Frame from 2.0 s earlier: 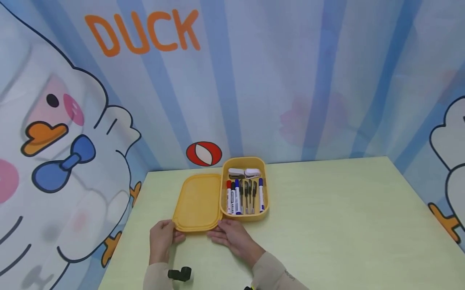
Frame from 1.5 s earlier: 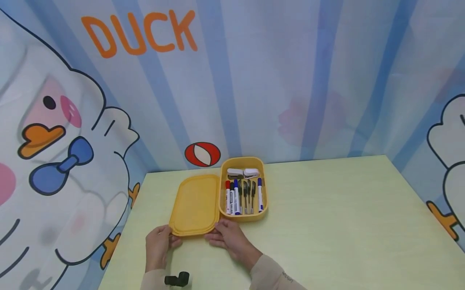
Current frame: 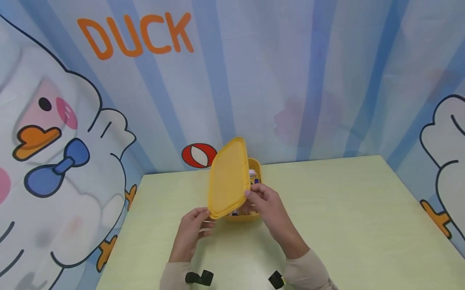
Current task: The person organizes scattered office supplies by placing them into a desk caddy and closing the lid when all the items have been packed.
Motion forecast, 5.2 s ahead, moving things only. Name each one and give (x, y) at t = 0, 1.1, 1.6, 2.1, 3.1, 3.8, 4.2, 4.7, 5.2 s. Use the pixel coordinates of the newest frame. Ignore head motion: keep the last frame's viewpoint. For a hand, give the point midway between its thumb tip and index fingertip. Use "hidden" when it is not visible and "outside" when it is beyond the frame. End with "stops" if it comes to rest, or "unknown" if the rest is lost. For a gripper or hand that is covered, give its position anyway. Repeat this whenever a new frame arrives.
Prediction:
yellow plastic lid: (229, 177) (234, 184) (239, 178) (240, 180) (235, 176) (237, 178) (237, 184) (238, 188) (238, 190)
left hand: (211, 205) (241, 173) (242, 172) (239, 169) (227, 165) (211, 181) (212, 188) (215, 194) (215, 196)
right hand: (243, 187) (244, 191) (242, 193) (243, 189) (247, 205) (260, 197) stops

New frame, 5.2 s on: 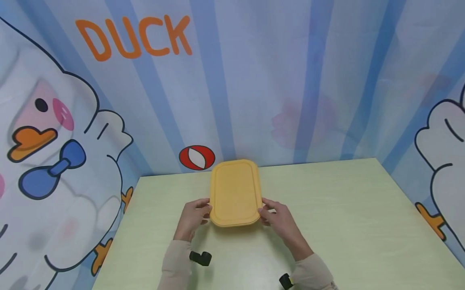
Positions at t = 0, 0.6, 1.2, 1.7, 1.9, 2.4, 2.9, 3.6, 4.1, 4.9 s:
left hand: (213, 198) (214, 198) (215, 197) (215, 195) (215, 194) (215, 194) (224, 193) (232, 190) (234, 184) (237, 178)
right hand: (257, 199) (258, 199) (258, 198) (258, 197) (258, 197) (258, 196) (248, 196) (244, 190) (244, 184) (244, 175)

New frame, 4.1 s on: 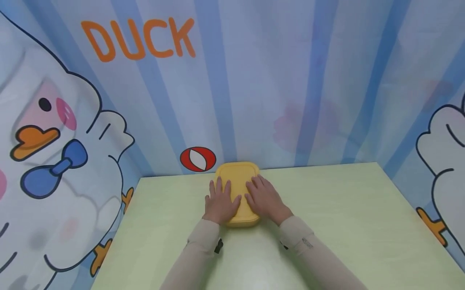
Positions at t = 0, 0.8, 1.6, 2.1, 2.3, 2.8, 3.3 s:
right hand: (245, 186) (245, 177) (242, 175) (242, 175) (245, 177) (243, 185) (241, 188)

